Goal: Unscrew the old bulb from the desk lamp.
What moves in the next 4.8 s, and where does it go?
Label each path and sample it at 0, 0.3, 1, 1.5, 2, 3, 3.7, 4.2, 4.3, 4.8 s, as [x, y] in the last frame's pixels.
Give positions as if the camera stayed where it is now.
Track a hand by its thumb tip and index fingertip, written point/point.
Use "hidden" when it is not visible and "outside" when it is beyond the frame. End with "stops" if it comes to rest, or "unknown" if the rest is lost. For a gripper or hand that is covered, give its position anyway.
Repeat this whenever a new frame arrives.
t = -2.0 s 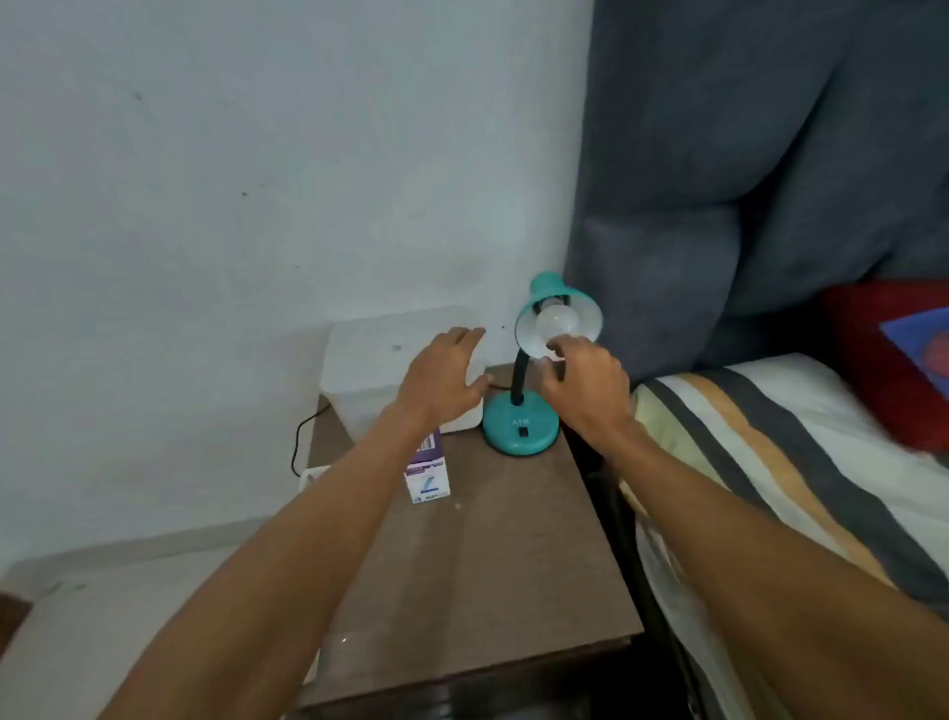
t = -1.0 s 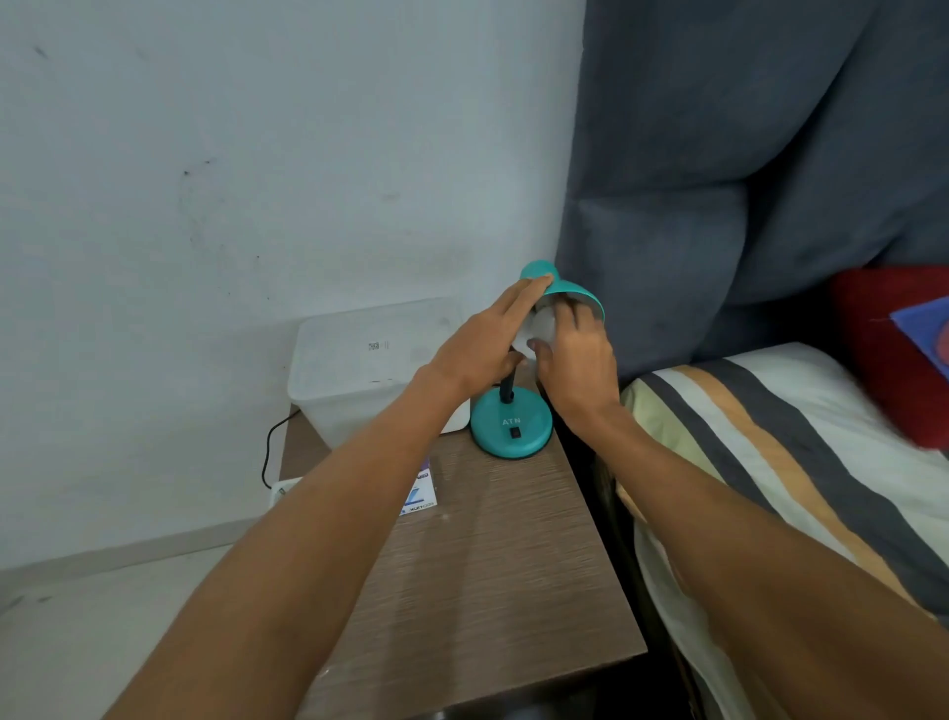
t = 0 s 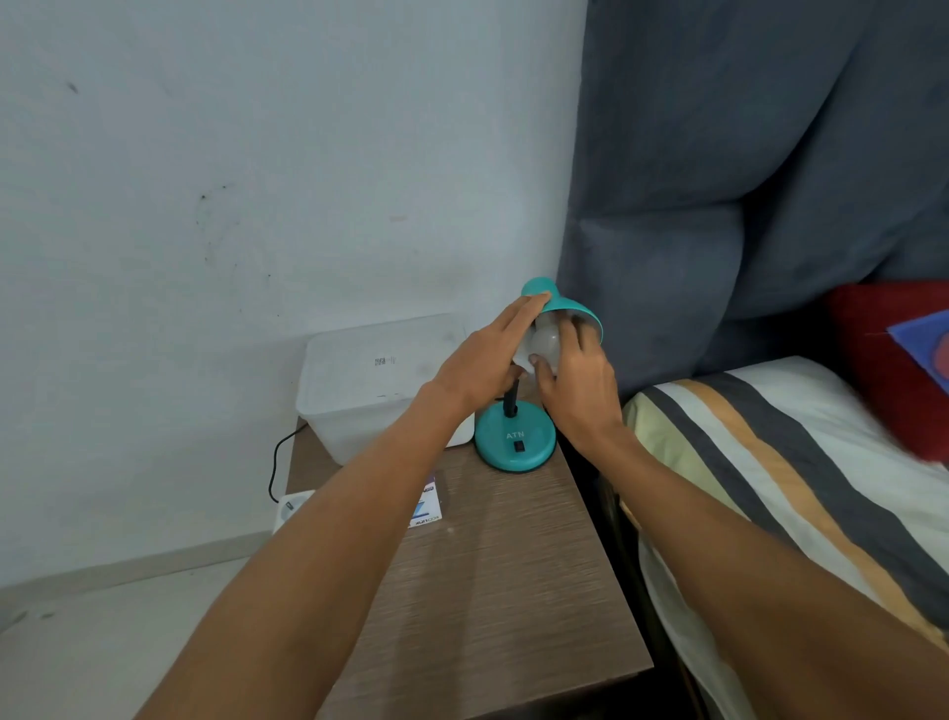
right hand: [537, 361]/[560, 313] [537, 365]/[556, 313] [536, 368]/[557, 315] [544, 374]/[546, 321] [540, 370]/[559, 314] [552, 381]/[559, 325] [538, 368]/[557, 320] [543, 370]/[544, 324] [546, 377]/[547, 328] [550, 382]/[553, 334]

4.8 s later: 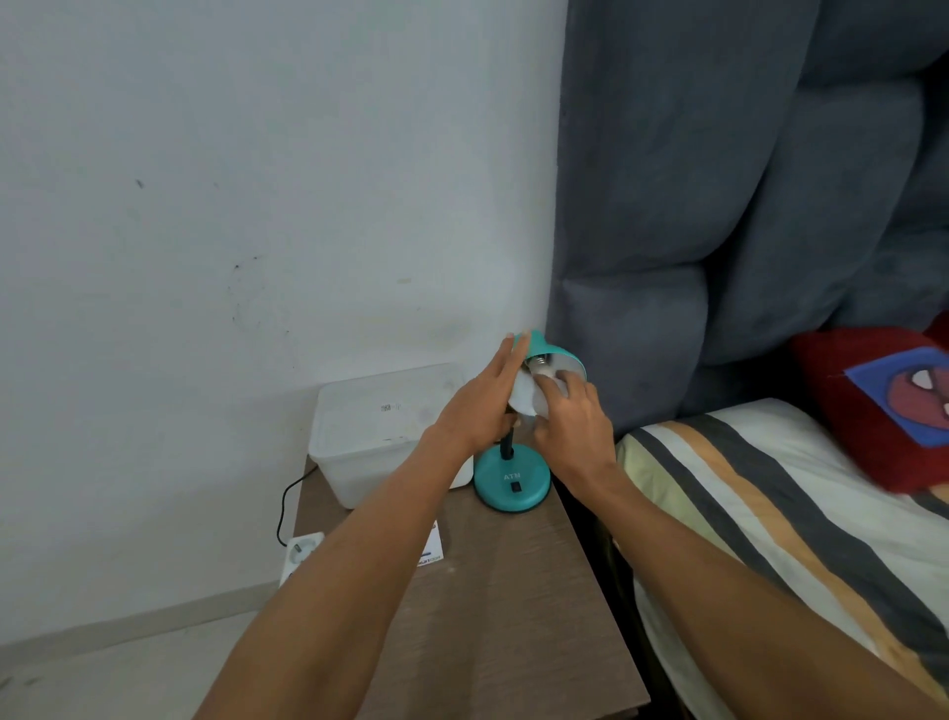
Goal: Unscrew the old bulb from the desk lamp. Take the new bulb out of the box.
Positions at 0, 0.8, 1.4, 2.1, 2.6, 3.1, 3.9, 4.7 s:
white light bulb with stepped neck: [549, 386] [482, 518] [472, 540] [465, 550] stops
white light bulb with silver base: hidden hidden hidden hidden hidden [420, 512] [418, 511] [441, 488]
purple and white bulb carton: [433, 546] [433, 546] [413, 527] stops
left hand: [511, 419]/[524, 334] [424, 541]/[381, 477] [420, 550]/[394, 495] [419, 547]/[394, 491] [416, 546]/[390, 485] [416, 548]/[394, 481] stops
right hand: [541, 423]/[542, 379] [479, 539]/[479, 494] [451, 519]/[457, 495] [419, 516]/[403, 499] [418, 498]/[407, 494] [415, 479]/[427, 467] [412, 521]/[413, 507] [423, 454]/[424, 446]

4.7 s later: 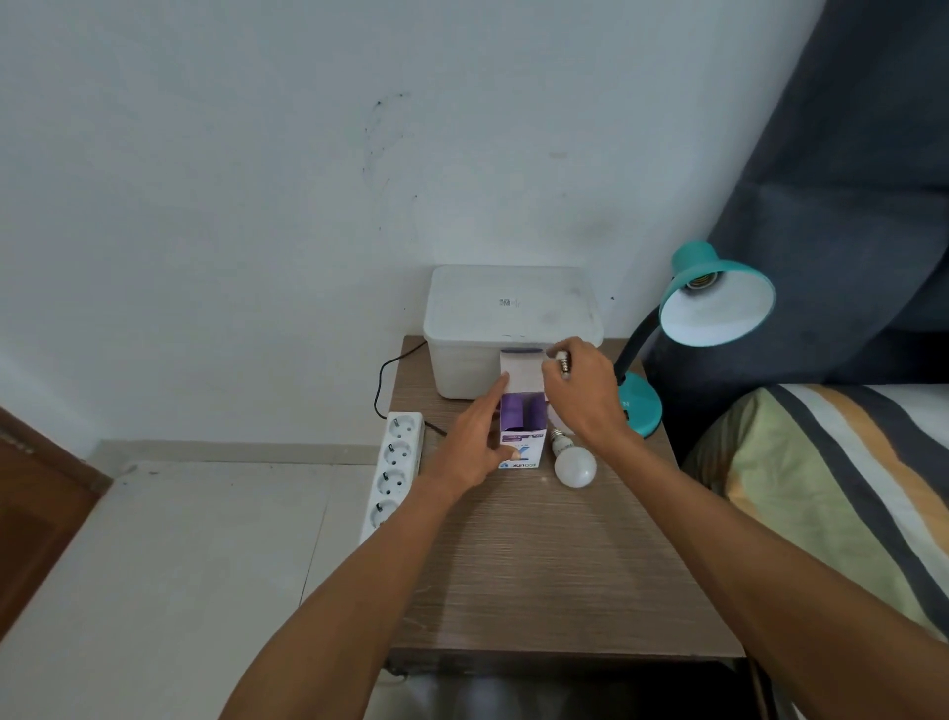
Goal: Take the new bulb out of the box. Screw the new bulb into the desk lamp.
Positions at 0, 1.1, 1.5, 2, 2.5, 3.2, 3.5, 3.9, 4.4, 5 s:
white light bulb with silver base: [560, 398] [578, 454] [576, 456] [592, 439] [655, 400] [732, 312] [720, 307] stops
purple and white bulb carton: [522, 429] [523, 428] [524, 429] [517, 400] [547, 371] stops
left hand: [517, 457]/[504, 375] [519, 452]/[501, 372] [515, 449]/[510, 391] [503, 420]/[501, 367] [567, 393]/[527, 321] [664, 347]/[711, 258] [660, 340]/[708, 264] [665, 335]/[707, 264] stops
right hand: [551, 359]/[550, 350] [536, 424]/[538, 413] [535, 427]/[537, 417] [567, 409]/[566, 393] [656, 367]/[669, 363] [712, 325]/[750, 292] [699, 326]/[743, 287] [702, 329]/[742, 290] [704, 314]/[750, 292] [706, 314]/[742, 291]

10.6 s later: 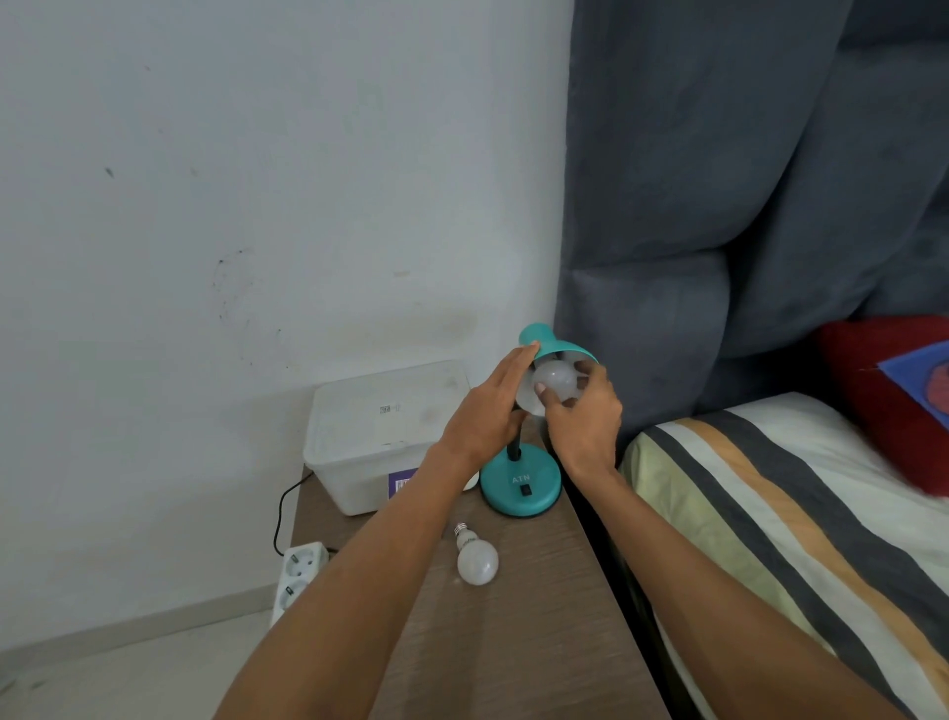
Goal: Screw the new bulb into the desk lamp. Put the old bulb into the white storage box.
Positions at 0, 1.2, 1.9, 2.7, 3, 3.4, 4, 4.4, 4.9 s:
white storage box lid: [387, 410] [387, 410] [390, 407] [378, 421] [391, 515] [437, 677] [444, 706] stops
left hand: [525, 412]/[531, 349] [465, 417]/[434, 352] [360, 430]/[320, 407] [343, 455]/[293, 422] [351, 564]/[289, 523] outside/[329, 678] outside/[340, 704] [387, 619]/[339, 575] [375, 458]/[309, 414]
right hand: [541, 382]/[576, 364] [475, 380]/[479, 370] [425, 410]/[450, 383] [421, 425]/[447, 388] [441, 525]/[468, 476] [490, 692]/[519, 628] [493, 719]/[526, 655] [474, 591]/[492, 556] [451, 540]/[462, 514]

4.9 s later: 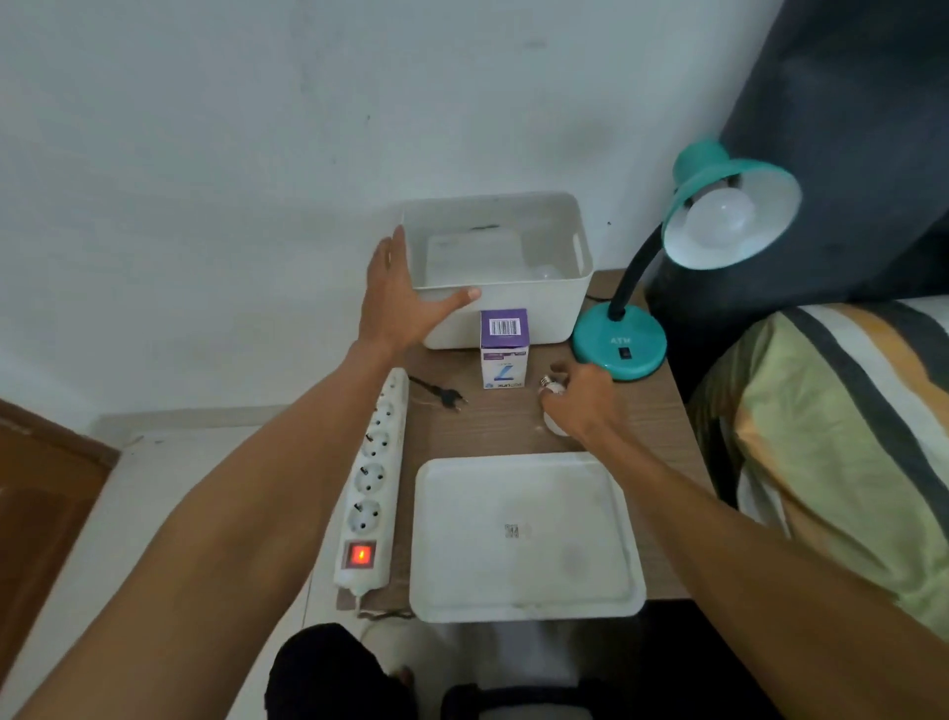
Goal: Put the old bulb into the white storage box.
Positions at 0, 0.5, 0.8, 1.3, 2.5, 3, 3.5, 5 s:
white light bulb with stepped neck: [555, 408] [558, 357] [515, 246] [492, 252] [503, 281] [503, 281] [503, 281] hidden
white storage box lid: [523, 534] [523, 534] [523, 534] [523, 534] [522, 531] [524, 529] [521, 462] [491, 240]
left hand: [477, 288]/[402, 230] [483, 288]/[408, 235] [483, 288]/[413, 237] [479, 288]/[413, 238] [499, 558]/[425, 488] [501, 563]/[446, 510] [494, 496]/[438, 449] [467, 248]/[411, 219]
right hand: [541, 389]/[553, 367] [547, 341]/[553, 322] [504, 221]/[508, 206] [485, 245]/[492, 238] [576, 543]/[609, 496] [576, 553]/[602, 515] [580, 485]/[606, 443] [539, 237]/[563, 216]

